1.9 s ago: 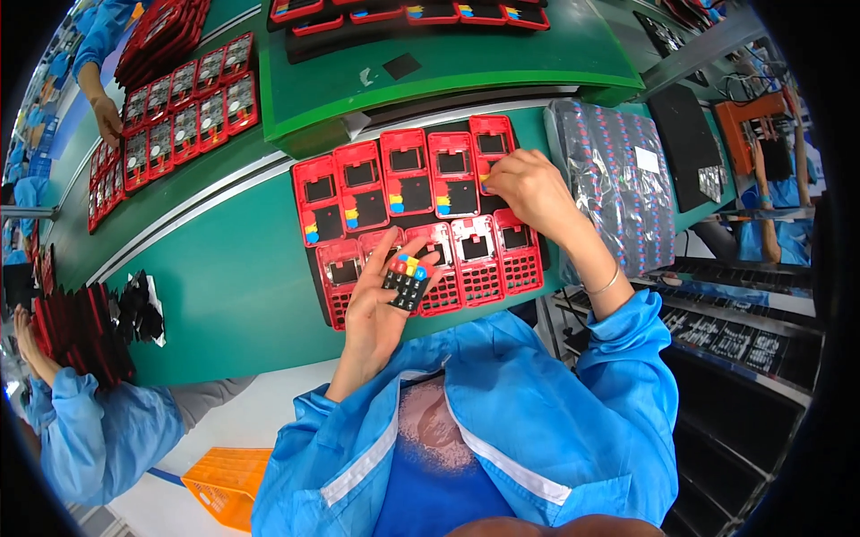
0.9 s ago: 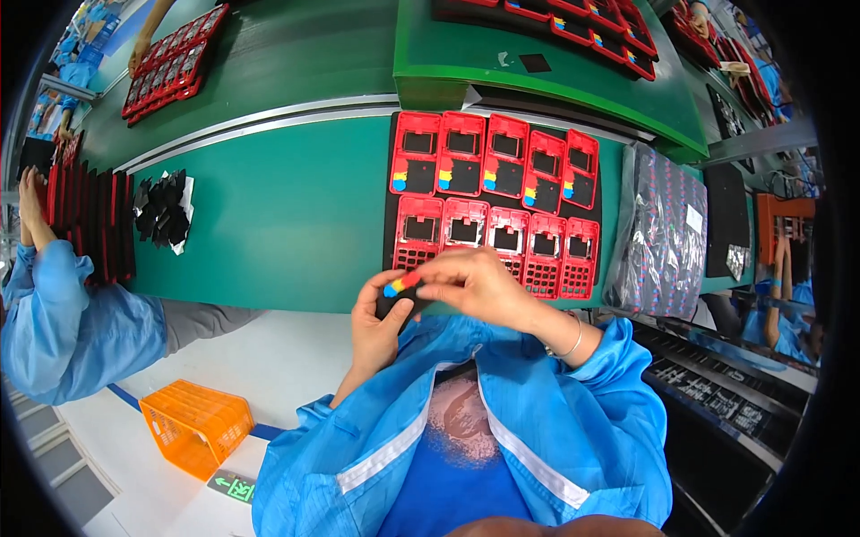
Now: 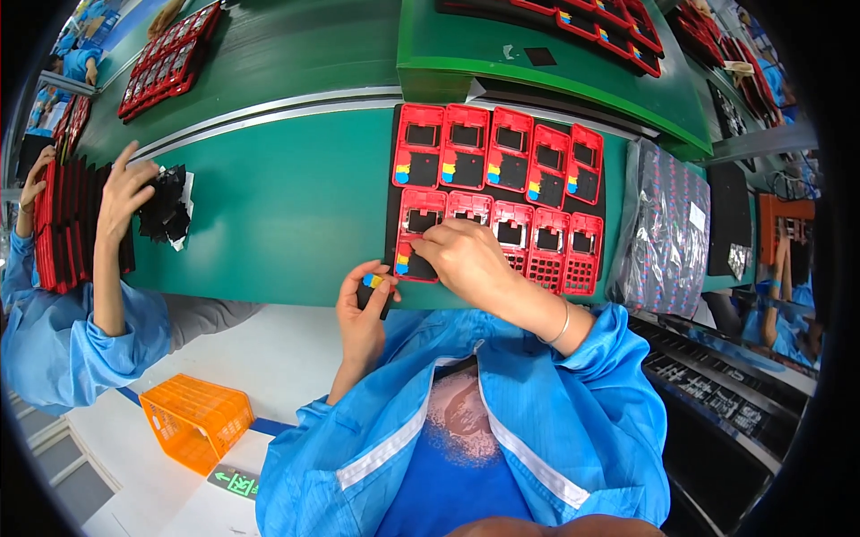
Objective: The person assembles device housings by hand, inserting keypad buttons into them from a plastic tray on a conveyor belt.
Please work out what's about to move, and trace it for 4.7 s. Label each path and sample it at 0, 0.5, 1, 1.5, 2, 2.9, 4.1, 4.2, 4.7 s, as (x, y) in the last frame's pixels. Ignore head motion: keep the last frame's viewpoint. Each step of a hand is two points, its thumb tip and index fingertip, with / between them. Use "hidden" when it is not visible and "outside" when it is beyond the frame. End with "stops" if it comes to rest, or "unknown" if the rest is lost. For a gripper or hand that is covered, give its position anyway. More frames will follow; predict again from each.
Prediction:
clear plastic bag of keypads: (661, 230) (661, 230) (661, 230) (661, 230) (661, 230) (661, 230) (641, 209) (640, 209) (654, 226)
black keypad with colored keys: (375, 293) (383, 291) (426, 277) (458, 268) (461, 260) hidden hidden hidden hidden
left hand: (385, 283)/(377, 262) (384, 292)/(360, 244) (432, 292)/(370, 238) (429, 291)/(432, 254) (438, 288)/(440, 249) (435, 283)/(444, 246) (645, 178)/(640, 171) (646, 173)/(641, 167) (650, 178)/(635, 178)
right hand: (434, 259)/(420, 243) (436, 274)/(422, 258) (434, 279)/(427, 257) (465, 262)/(450, 243) (493, 244)/(482, 227) (499, 264)/(498, 246) (654, 187)/(655, 187) (653, 184)/(653, 183) (652, 200)/(653, 208)

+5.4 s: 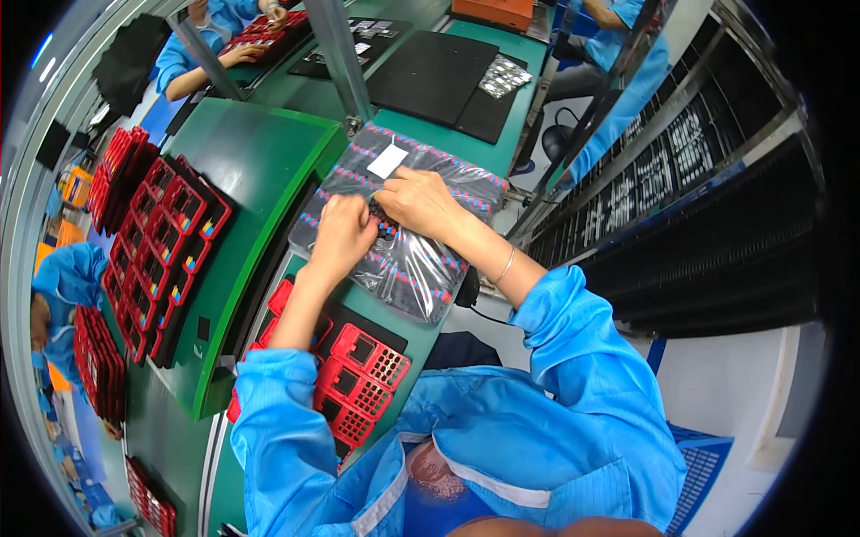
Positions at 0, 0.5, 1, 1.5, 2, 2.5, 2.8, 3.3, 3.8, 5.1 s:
clear plastic bag of keypads: (400, 222) (401, 221) (418, 206) (413, 210) (414, 204) (411, 209) (407, 216) (418, 210) (415, 212) (386, 245)
small stack of black keypads: hidden hidden hidden hidden hidden hidden hidden (424, 199) (416, 197) (374, 440)
left hand: (370, 219)/(357, 217) (364, 184)/(366, 179) (359, 185)/(369, 176) (373, 179)/(376, 174) (383, 183)/(386, 181) (369, 197)/(372, 187) (389, 232)/(403, 211) (397, 253)/(401, 230) (397, 261)/(402, 231) (371, 452)/(358, 429)
right hand: (382, 206)/(380, 196) (390, 176)/(392, 176) (408, 146)/(407, 146) (399, 185)/(400, 181) (426, 132)/(433, 135) (459, 107)/(465, 110) (436, 166)/(428, 150) (423, 208)/(435, 191) (428, 199)/(437, 169) (363, 420)/(353, 413)

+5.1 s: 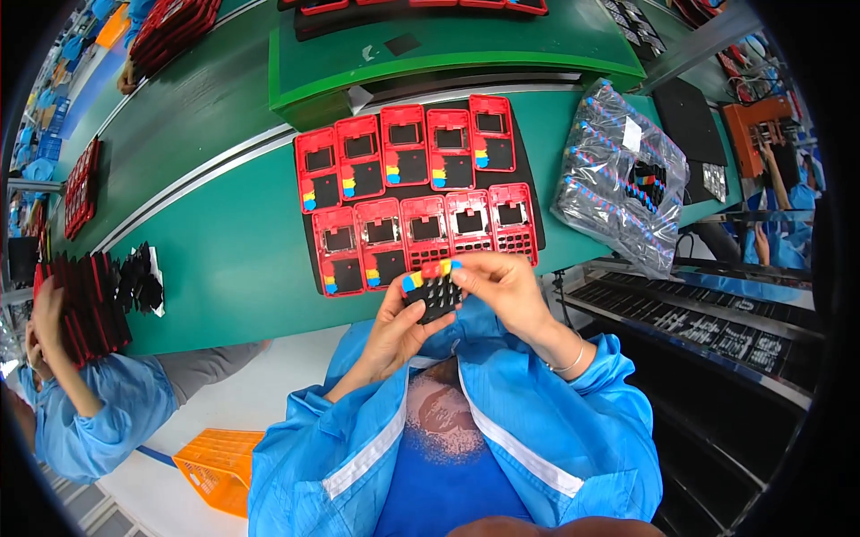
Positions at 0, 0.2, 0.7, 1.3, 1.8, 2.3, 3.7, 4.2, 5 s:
black keypad with colored keys: (441, 287) (458, 250) (432, 262) stops
black keypad with colored keys: hidden (398, 309) (389, 320) (411, 309) (477, 264) (475, 263) stops
black keypad with colored keys: hidden hidden hidden hidden hidden hidden (475, 274) (520, 252) (516, 253)
small stack of black keypads: (429, 295) (398, 313) (389, 323) (402, 315) (412, 314) (414, 313) (432, 310) (439, 318) hidden
left hand: (418, 304)/(420, 272) (392, 317)/(391, 283) (382, 327)/(383, 293) (397, 320)/(394, 287) (407, 317)/(404, 280) (411, 318)/(410, 279) (416, 304)/(423, 274) (448, 332)/(439, 272) (474, 302)/(491, 262)
right hand: (459, 270)/(450, 255) (465, 261)/(457, 243) (434, 297)/(420, 273) (422, 305)/(421, 287) (478, 259)/(476, 246) (493, 262)/(488, 251) (493, 275)/(501, 262) (521, 281)/(516, 258) (514, 270)/(509, 252)

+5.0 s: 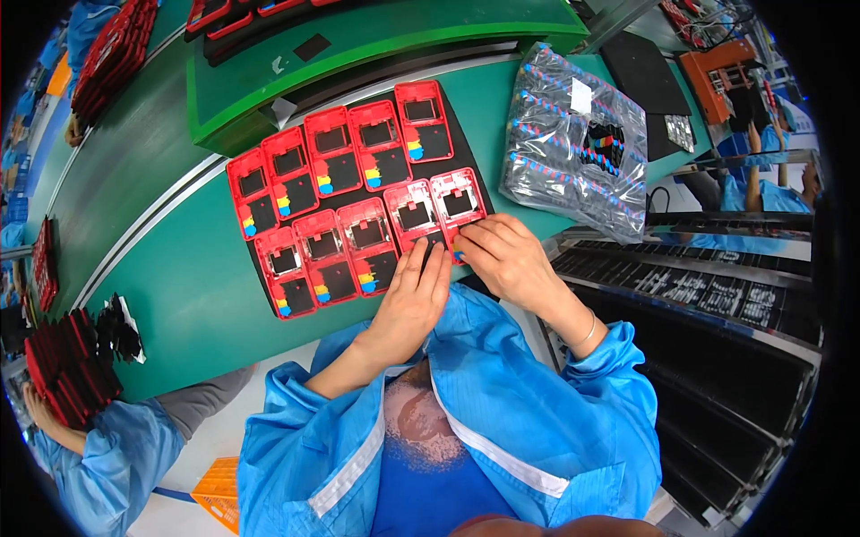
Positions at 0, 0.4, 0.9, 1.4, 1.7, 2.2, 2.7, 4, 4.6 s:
small stack of black keypads: hidden hidden hidden (362, 227) (347, 215) (341, 206) hidden hidden hidden
left hand: (435, 299)/(446, 256) (433, 295)/(440, 251) (438, 288)/(441, 244) (360, 241)/(370, 201) (335, 218)/(355, 174) (326, 211)/(341, 160) (326, 202)/(348, 161) (378, 315)/(387, 273) (382, 311)/(386, 268)
right hand: (472, 260)/(463, 242) (460, 191)/(451, 167) (440, 153)/(426, 139) (408, 189)/(402, 174) (377, 180)/(371, 167) (375, 176)/(359, 155) (374, 175)/(358, 154) (422, 282)/(405, 258) (418, 280)/(404, 259)

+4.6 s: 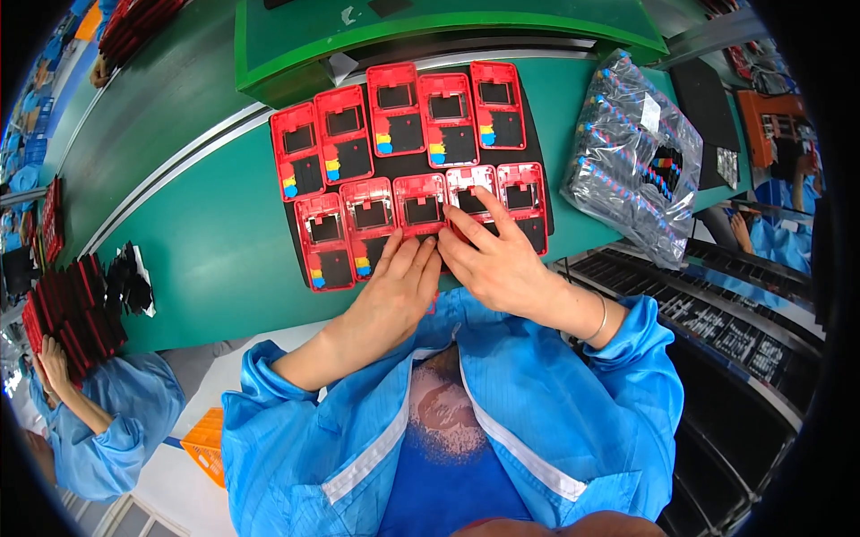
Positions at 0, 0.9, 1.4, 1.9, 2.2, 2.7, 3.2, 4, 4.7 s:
small stack of black keypads: hidden (390, 315) (389, 312) (390, 294) (388, 317) hidden hidden (354, 304) (352, 312)
left hand: (420, 295)/(432, 251) (381, 321)/(397, 290) (376, 317)/(394, 283) (376, 299)/(388, 264) (377, 313)/(384, 277) (347, 309)/(346, 272) (340, 301)/(341, 263) (340, 312)/(347, 267) (345, 305)/(348, 271)
right hand: (464, 270)/(453, 245) (458, 250)/(448, 235) (444, 249)/(440, 235) (414, 267)/(399, 245) (417, 272)/(402, 246) (373, 280)/(357, 257) (368, 274)/(353, 249) (352, 249)/(353, 248) (337, 259)/(333, 240)

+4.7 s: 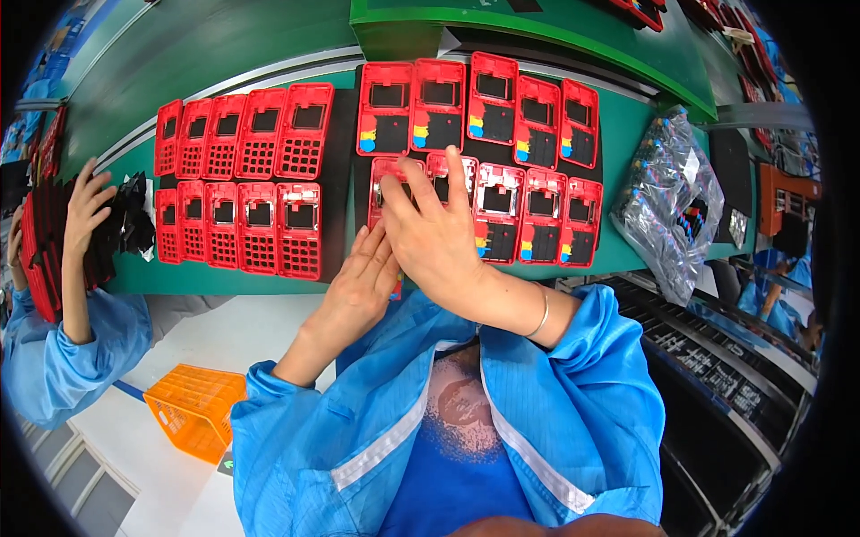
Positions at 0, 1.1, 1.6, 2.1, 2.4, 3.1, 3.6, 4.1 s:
black tray of red phone housings: (484, 158) (484, 158) (484, 158) (484, 158) (484, 158) (484, 158) (506, 175) outside
black keypad with colored keys: (390, 236) (390, 236) (390, 236) (390, 236) (390, 236) (390, 236) (406, 264) (490, 16)
black keypad with colored keys: (441, 232) (441, 232) (441, 232) (441, 232) (441, 232) (441, 232) (464, 264) (588, 51)
black keypad with colored keys: (491, 240) (491, 240) (491, 240) (491, 240) (491, 240) (491, 240) (513, 269) (646, 95)
black keypad with colored keys: (542, 243) (542, 243) (542, 243) (542, 243) (542, 243) (542, 243) (558, 275) (689, 120)
black keypad with colored keys: (579, 247) (579, 247) (579, 247) (579, 247) (579, 247) (592, 269) (600, 284) (731, 142)
small stack of black keypads: (394, 287) (396, 170) (410, 154) (371, 235) (353, 235) (329, 212) (327, 219) outside
left hand: (386, 279)/(400, 244) (385, 184)/(412, 132) (400, 167)/(422, 122) (367, 243)/(383, 197) (352, 248)/(360, 207) (341, 234)/(346, 196) (347, 244)/(352, 187) outside
right hand: (397, 228)/(395, 208) (491, 132)/(495, 122) (449, 150)/(447, 136) (565, 156)/(569, 134) (589, 189)/(596, 174) (559, 207)/(601, 184) (589, 224)/(636, 188) (707, 50)/(707, 35)

